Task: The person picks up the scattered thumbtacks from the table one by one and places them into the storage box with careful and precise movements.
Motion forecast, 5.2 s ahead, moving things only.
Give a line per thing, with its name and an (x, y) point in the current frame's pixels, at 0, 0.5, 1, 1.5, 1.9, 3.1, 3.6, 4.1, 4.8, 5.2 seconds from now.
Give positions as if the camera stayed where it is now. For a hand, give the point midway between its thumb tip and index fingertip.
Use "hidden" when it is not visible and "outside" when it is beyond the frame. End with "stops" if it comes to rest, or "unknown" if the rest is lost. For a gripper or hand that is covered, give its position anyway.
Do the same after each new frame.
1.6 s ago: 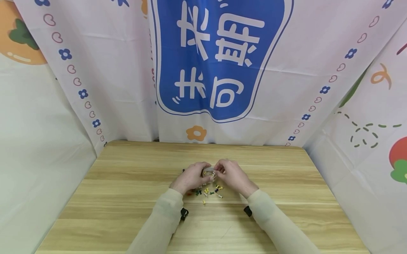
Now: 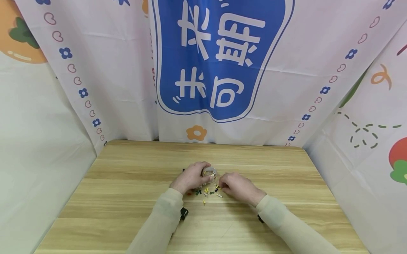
yellow thumbtack: (220, 188) (221, 188) (221, 187) (220, 185) (219, 181) (216, 172) hidden hidden hidden hidden
right hand: (216, 189) (216, 187) (216, 187) (216, 187) (215, 183) (211, 174) (213, 178) (214, 188) (215, 193) (215, 194)

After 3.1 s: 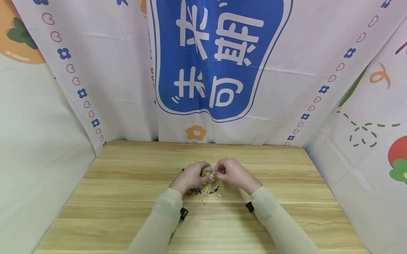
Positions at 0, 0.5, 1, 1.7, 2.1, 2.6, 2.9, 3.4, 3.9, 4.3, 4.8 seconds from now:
white thumbtack: (219, 195) (219, 195) (219, 195) (219, 195) (219, 195) (219, 195) (219, 193) (217, 181) (216, 171) (213, 170) hidden
right hand: (211, 173) (212, 178) (214, 188) (215, 193) (214, 194) (214, 195) (214, 193) (212, 181) (210, 172) (208, 171) (208, 174)

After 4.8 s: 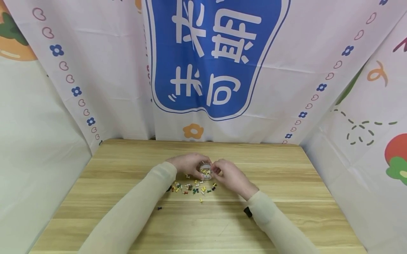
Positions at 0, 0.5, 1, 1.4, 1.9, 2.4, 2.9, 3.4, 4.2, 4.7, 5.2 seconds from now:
yellow thumbtack: (215, 185) (215, 185) (214, 185) (215, 185) (215, 185) (215, 181) (212, 170) (210, 170) hidden hidden hidden
dark green thumbtack: (214, 188) (214, 188) (214, 188) (214, 188) (214, 188) (214, 188) (214, 188) (214, 188) (214, 188) (217, 185) (214, 177)
right hand: (206, 173) (207, 183) (208, 187) (209, 187) (210, 187) (209, 180) (207, 171) (206, 172) (209, 181) (211, 184) (209, 177)

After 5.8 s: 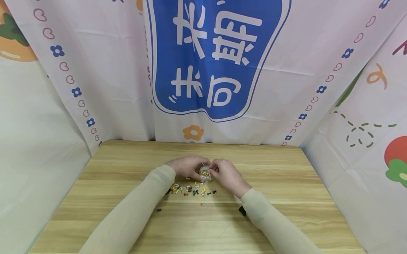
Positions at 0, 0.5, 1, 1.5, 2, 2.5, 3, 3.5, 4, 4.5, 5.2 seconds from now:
clear round storage box: (206, 173) (206, 173) (206, 173) (206, 173) (206, 173) (206, 173) (205, 173) (206, 173) (206, 173) (207, 173) (219, 172)
dark blue thumbtack: (214, 192) (214, 192) (214, 192) (213, 192) (211, 187) (210, 177) (209, 170) hidden hidden hidden hidden
left hand: (203, 174) (202, 175) (203, 175) (202, 175) (203, 174) (203, 174) (203, 174) (203, 172) (198, 166) (191, 166) (177, 169)
right hand: (204, 171) (206, 176) (207, 187) (208, 193) (207, 189) (205, 179) (204, 173) (206, 169) (202, 170) (200, 172) (212, 172)

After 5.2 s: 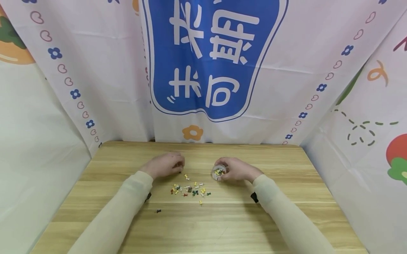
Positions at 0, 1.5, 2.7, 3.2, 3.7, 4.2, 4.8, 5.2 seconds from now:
dark thumbtack: (180, 171) hidden (215, 168) hidden hidden hidden hidden hidden

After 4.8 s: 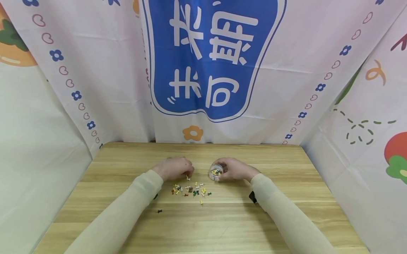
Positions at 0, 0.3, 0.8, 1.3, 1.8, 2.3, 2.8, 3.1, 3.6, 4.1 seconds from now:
yellow thumbtack: (189, 175) (191, 174) (200, 172) (211, 169) (213, 171) hidden hidden hidden hidden hidden
white thumbtack: (188, 179) (188, 179) (188, 179) hidden hidden hidden hidden (190, 179) (191, 179) (197, 178)
left hand: (183, 177) (186, 175) (196, 172) (206, 170) (207, 171) (197, 174) unknown

